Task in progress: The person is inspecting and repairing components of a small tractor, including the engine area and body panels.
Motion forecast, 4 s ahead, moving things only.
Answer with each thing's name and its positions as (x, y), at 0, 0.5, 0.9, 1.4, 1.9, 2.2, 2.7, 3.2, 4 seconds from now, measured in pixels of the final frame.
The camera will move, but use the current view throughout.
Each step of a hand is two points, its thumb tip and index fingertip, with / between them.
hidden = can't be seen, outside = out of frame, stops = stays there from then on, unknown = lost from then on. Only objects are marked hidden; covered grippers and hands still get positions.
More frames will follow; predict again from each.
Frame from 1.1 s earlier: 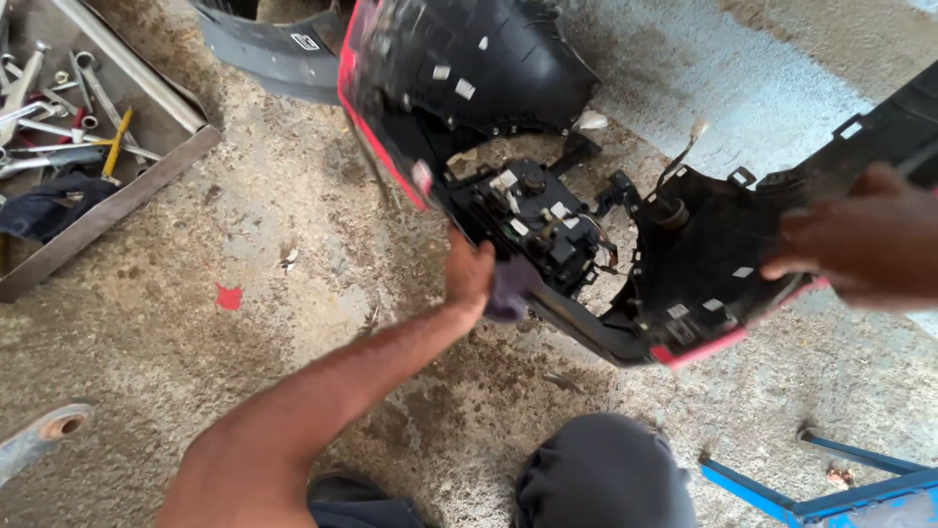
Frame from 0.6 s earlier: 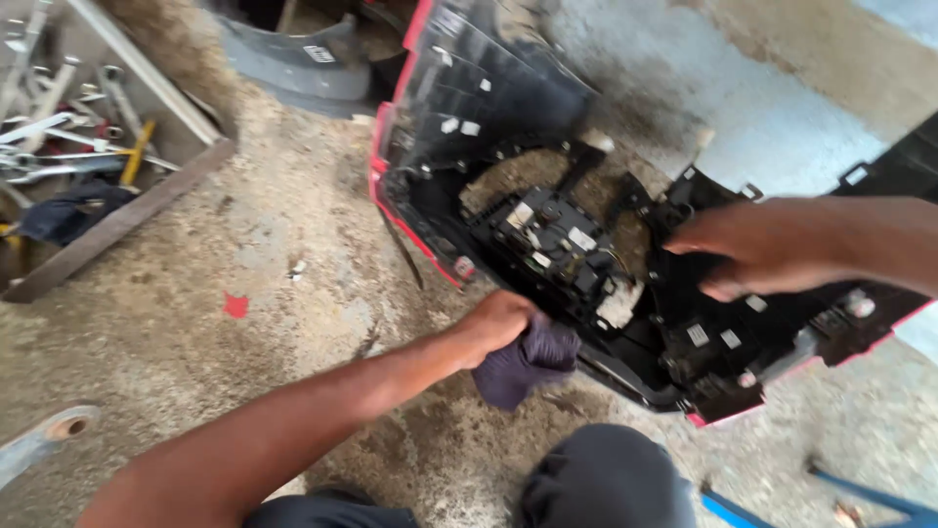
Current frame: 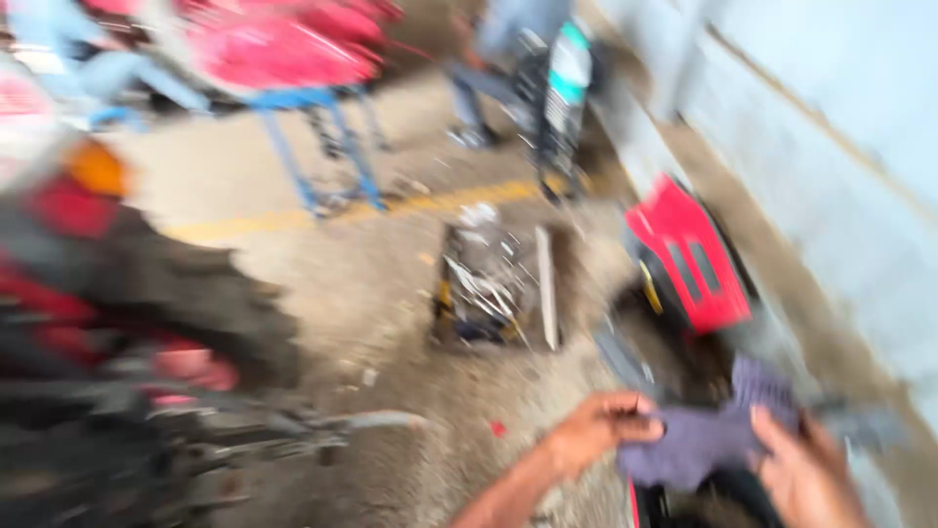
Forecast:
purple cloth rag: (703, 437) (624, 446) outside hidden hidden hidden hidden hidden hidden
left hand: (657, 435)/(657, 426) (439, 460)/(446, 438) unknown

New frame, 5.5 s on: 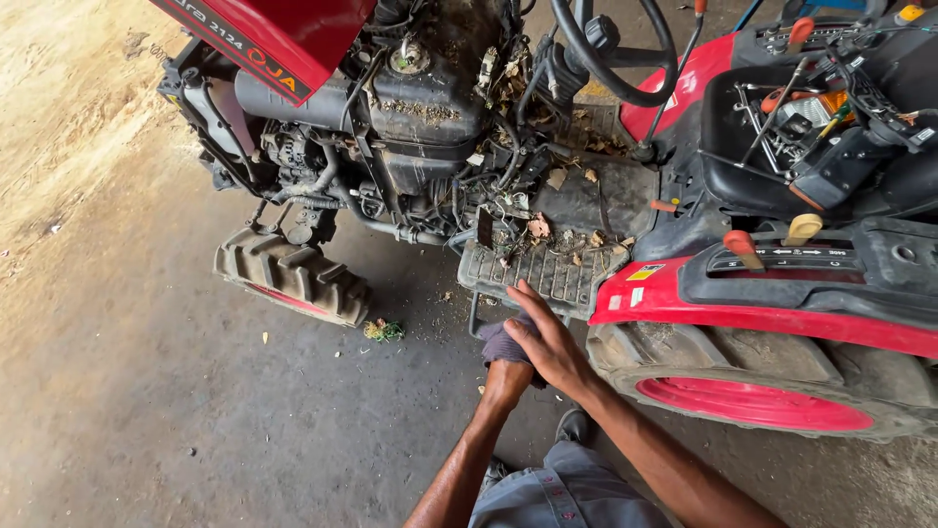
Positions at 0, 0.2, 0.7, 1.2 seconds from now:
purple cloth rag: (506, 342) (491, 338) (492, 311) (455, 253)
left hand: (535, 339)/(542, 339) (508, 321)/(520, 325) (504, 314)/(511, 305) (462, 246)/(469, 251)
right hand: (513, 323)/(514, 289) (511, 329)/(509, 296) (505, 314)/(499, 300) (493, 235)/(491, 237)

